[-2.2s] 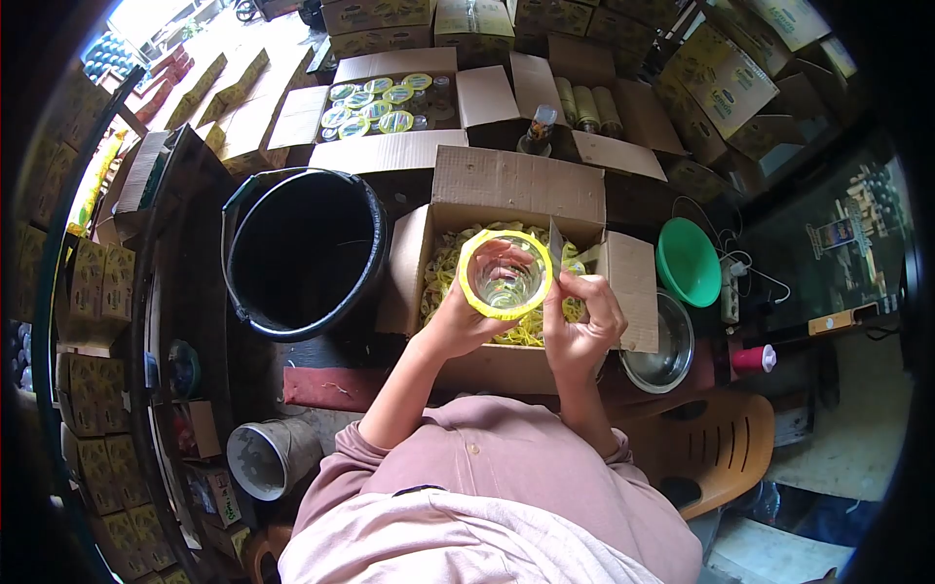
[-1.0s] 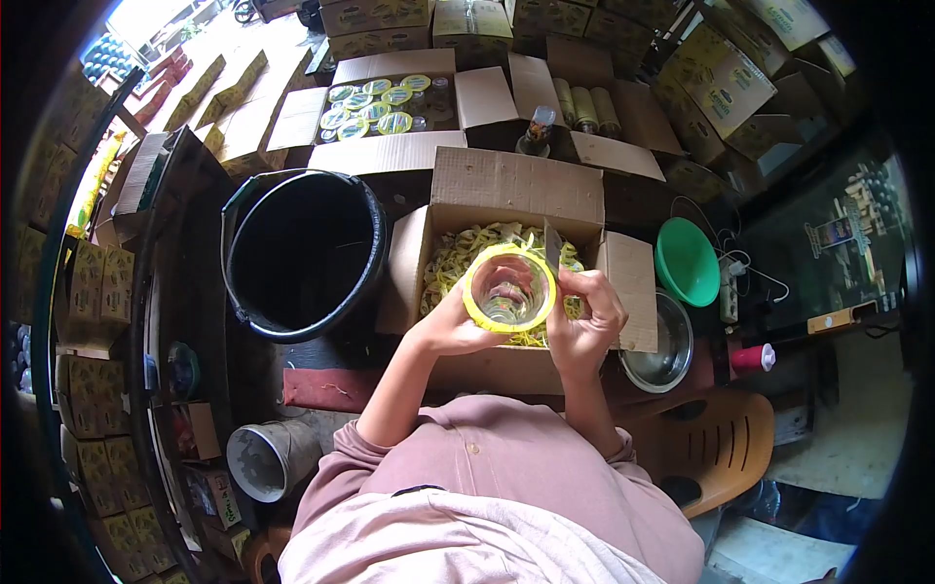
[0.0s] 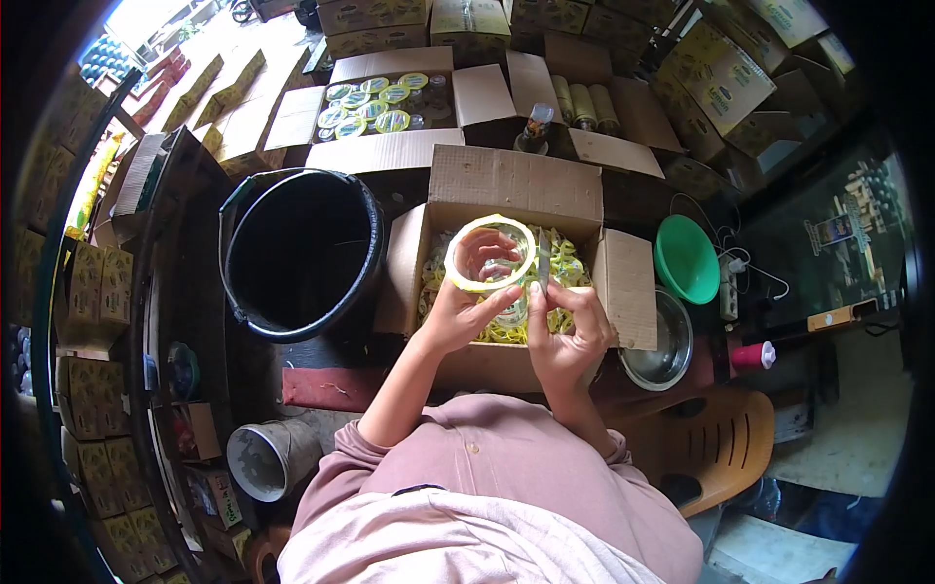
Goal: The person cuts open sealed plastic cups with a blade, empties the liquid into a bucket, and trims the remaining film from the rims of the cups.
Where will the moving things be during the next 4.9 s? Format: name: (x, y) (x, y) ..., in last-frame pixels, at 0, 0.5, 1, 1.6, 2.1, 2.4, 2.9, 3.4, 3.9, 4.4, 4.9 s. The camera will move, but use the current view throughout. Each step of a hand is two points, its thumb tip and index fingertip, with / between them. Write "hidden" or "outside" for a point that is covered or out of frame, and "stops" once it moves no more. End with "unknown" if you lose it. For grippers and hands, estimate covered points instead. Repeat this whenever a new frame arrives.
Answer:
clear plastic cup with yellow rim: (491, 258) (501, 260) (497, 258) (506, 262) (510, 263) (516, 269) (507, 264) (515, 267) (524, 274) (507, 271) (514, 283)
small metal blade: (544, 258) (554, 250) (550, 255) (559, 249) (570, 253) (569, 252) (559, 251) (573, 254) (570, 242) (566, 263) (572, 267)
left hand: (520, 292)/(498, 229) (515, 294)/(499, 234) (516, 292)/(495, 235) (521, 298)/(514, 251) (529, 306)/(512, 250) (527, 309)/(497, 240) (517, 303)/(521, 264) (521, 307)/(495, 242) (525, 318)/(515, 253) (533, 312)/(508, 242) (532, 328)/(517, 250)
right hand: (539, 291)/(546, 285) (545, 285)/(552, 277) (539, 289)/(551, 286) (547, 281)/(556, 271) (556, 285)/(568, 282) (558, 285)/(568, 276) (555, 284)/(561, 277) (562, 285)/(572, 279) (563, 273)/(573, 270) (558, 290)/(567, 287) (565, 291)/(576, 288)

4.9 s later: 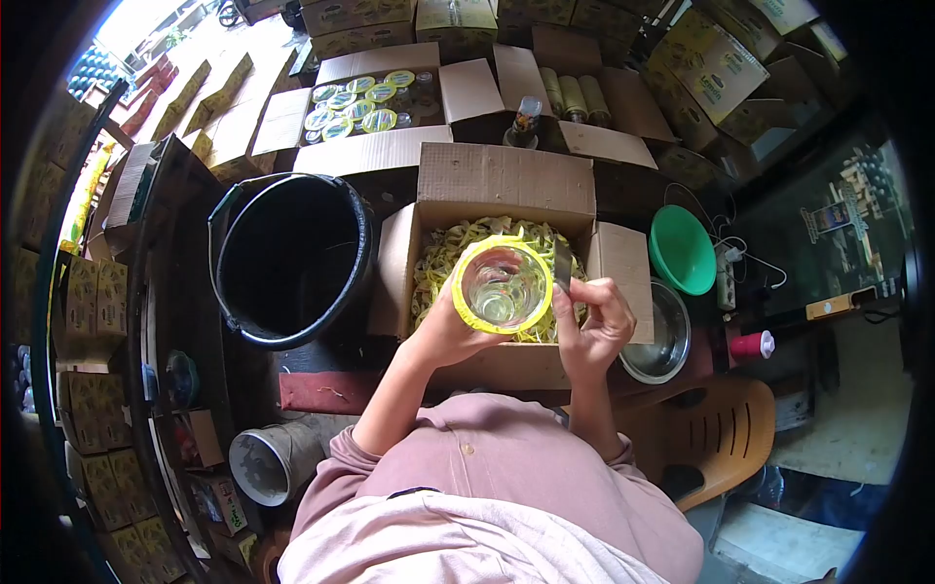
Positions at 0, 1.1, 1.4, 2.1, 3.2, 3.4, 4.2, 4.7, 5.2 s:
clear plastic cup with yellow rim: (503, 285) (501, 283) (513, 292) (503, 265) (506, 264) (509, 263) (521, 270) stops
small metal blade: (562, 266) (557, 276) (563, 263) (567, 272) (575, 263) (567, 266) (576, 242) (570, 263) (560, 254)
left hand: (523, 330)/(505, 250) (525, 329)/(509, 251) (528, 338)/(516, 259) (526, 311)/(504, 239) (528, 309)/(503, 244) (528, 309)/(499, 242) (535, 314)/(509, 250) (530, 310)/(507, 249) (523, 313)/(498, 249)

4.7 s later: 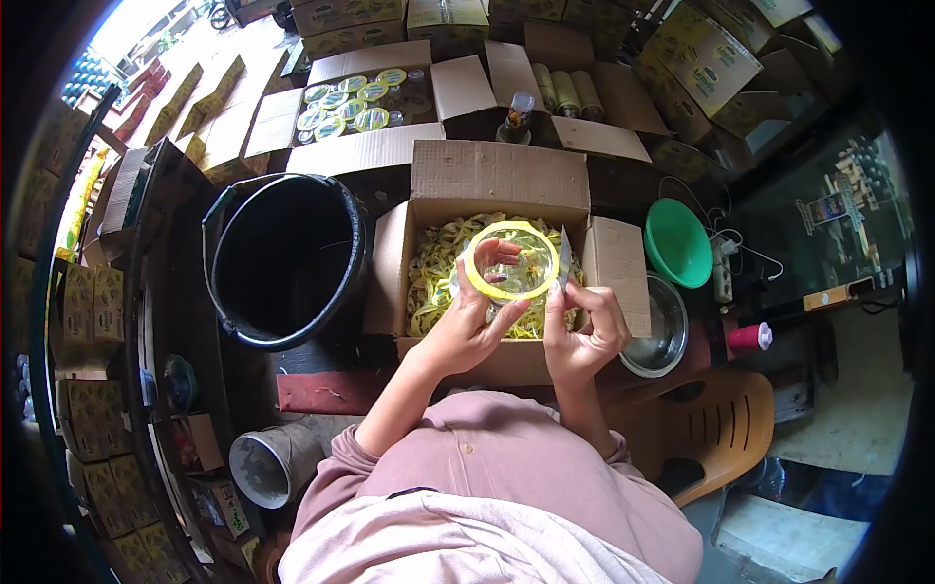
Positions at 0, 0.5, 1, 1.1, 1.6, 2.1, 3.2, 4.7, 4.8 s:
clear plastic cup with yellow rim: (511, 261) (512, 264) (506, 265) (506, 267) (507, 274) (512, 283) (532, 284) (567, 295) (566, 294)
small metal blade: (564, 257) (554, 248) (561, 263) (558, 262) (561, 268) (568, 271) (587, 284) (597, 260) (597, 259)
left hand: (525, 305)/(501, 244) (518, 308)/(492, 245) (527, 312)/(499, 242) (523, 311)/(500, 242) (519, 321)/(503, 244) (520, 329)/(506, 253) (560, 325)/(541, 259) (579, 337)/(578, 277) (579, 335)/(576, 269)
right hand: (559, 289)/(567, 285) (556, 281)/(561, 271) (556, 289)/(563, 284) (554, 290)/(560, 286) (556, 296)/(565, 292) (563, 299)/(569, 292) (587, 307)/(595, 302) (599, 288)/(607, 278) (598, 286)/(606, 276)

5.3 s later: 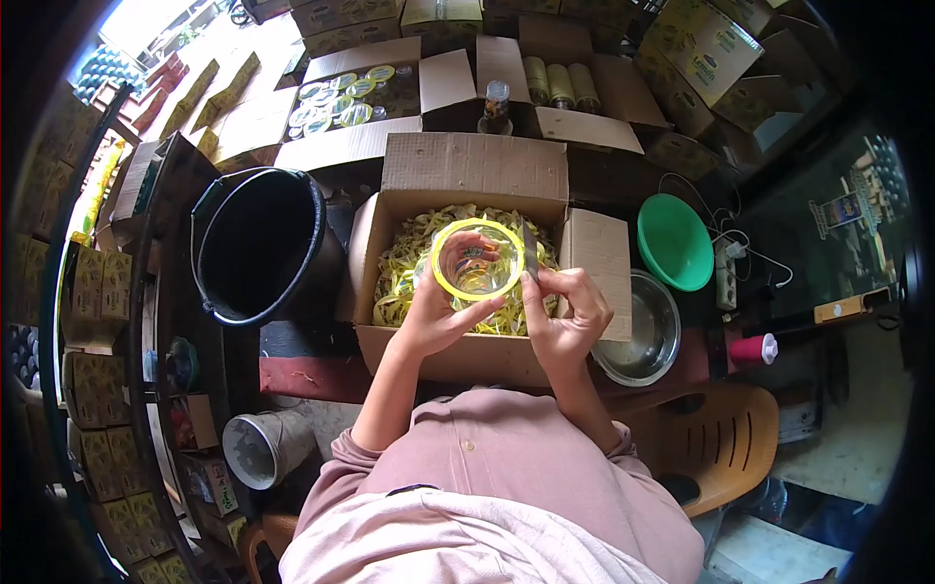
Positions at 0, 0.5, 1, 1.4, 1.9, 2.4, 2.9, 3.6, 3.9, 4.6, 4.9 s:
clear plastic cup with yellow rim: (478, 260) (471, 262) (476, 263) (485, 268) (477, 260) (482, 268) (481, 267) (493, 282) (481, 268) (472, 255) (483, 263)
left hand: (501, 302)/(476, 233) (504, 302)/(467, 234) (505, 305)/(470, 239) (511, 309)/(484, 241) (494, 300)/(474, 230) (507, 310)/(492, 239) (500, 307)/(488, 244) (502, 325)/(505, 263) (506, 314)/(468, 225) (494, 296)/(469, 235) (493, 300)/(478, 240)
right hand: (528, 279)/(538, 278) (523, 284)/(531, 281) (523, 278)/(529, 271) (527, 269)/(535, 263) (526, 276)/(533, 275) (526, 275)/(538, 272) (531, 279)/(534, 276) (531, 275)/(536, 263) (525, 268)/(529, 255) (523, 276)/(526, 267) (524, 264)/(527, 254)

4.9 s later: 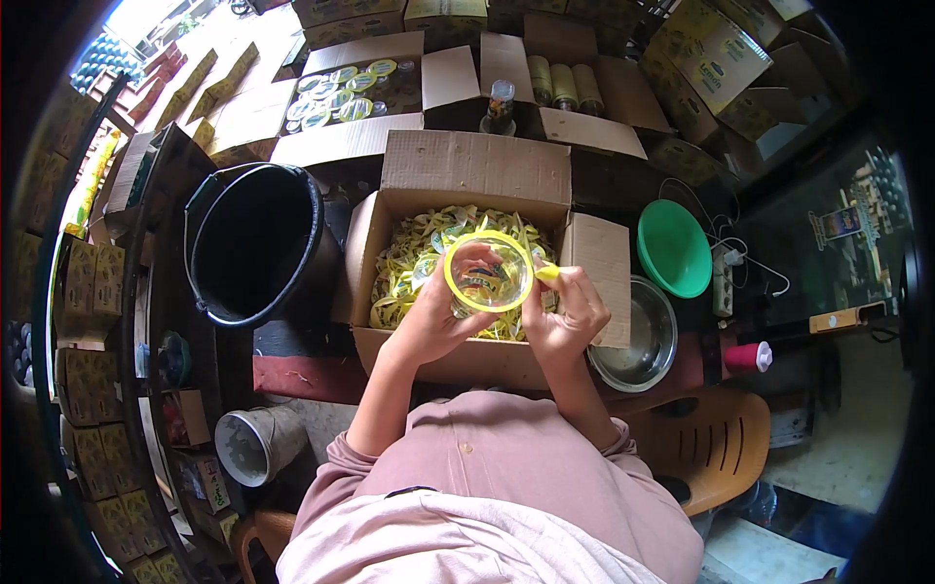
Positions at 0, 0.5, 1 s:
small metal blade: (533, 254) (523, 233) (530, 259)

